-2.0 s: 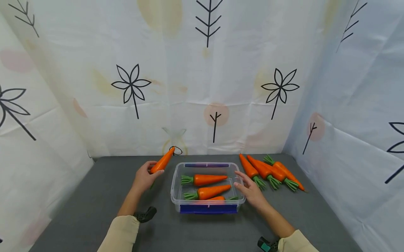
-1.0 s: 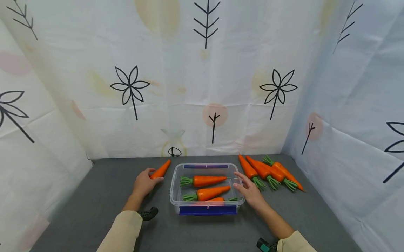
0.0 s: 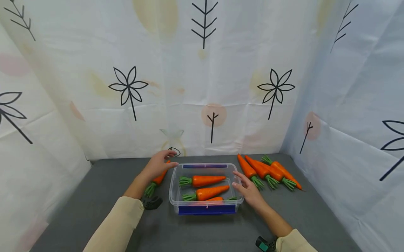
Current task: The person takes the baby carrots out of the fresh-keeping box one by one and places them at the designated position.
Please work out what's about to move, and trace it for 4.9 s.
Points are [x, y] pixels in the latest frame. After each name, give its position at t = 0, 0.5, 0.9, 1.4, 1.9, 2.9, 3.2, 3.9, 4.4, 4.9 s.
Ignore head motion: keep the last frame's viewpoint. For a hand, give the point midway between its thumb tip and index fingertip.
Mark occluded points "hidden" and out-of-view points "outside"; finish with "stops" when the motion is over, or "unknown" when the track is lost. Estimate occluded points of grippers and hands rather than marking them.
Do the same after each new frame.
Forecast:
orange toy carrot with green top: [205, 181] [205, 181] [205, 181] [206, 180] [206, 180] [190, 163] [177, 158] [153, 164] [152, 170] [151, 170]
left hand: [176, 160] [198, 168] [202, 175] [202, 182] [201, 182] [186, 168] [172, 164] [148, 170] [145, 176] [144, 176]

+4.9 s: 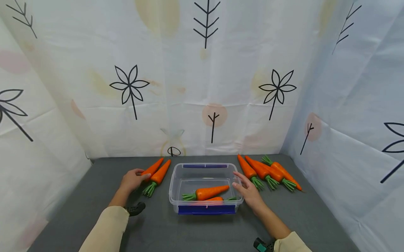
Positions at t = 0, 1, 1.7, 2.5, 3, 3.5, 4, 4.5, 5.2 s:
orange toy carrot with green top: [208, 193] [208, 193] [208, 193] [208, 193] [208, 193] [210, 191] [209, 184] [193, 173] [162, 167]
left hand: [144, 175] [144, 167] [175, 160] [205, 180] [207, 188] [207, 194] [205, 186] [188, 175] [155, 171]

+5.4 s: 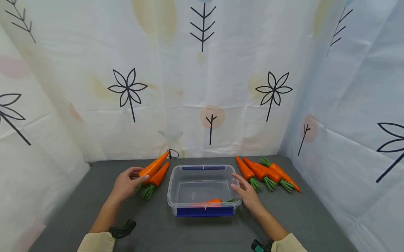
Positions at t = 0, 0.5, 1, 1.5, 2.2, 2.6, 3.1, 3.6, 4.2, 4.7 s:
orange toy carrot with green top: [151, 169] [137, 169] [135, 174] stops
left hand: [144, 174] [129, 176] [127, 179] [127, 179] [128, 180] [131, 175] [137, 171] [167, 163] [198, 176] [209, 191]

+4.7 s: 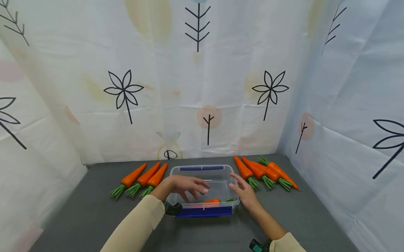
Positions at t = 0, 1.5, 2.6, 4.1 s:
orange toy carrot with green top: [211, 202] [208, 194] [155, 158] [139, 171]
left hand: [208, 191] [210, 195] [153, 159] [133, 175]

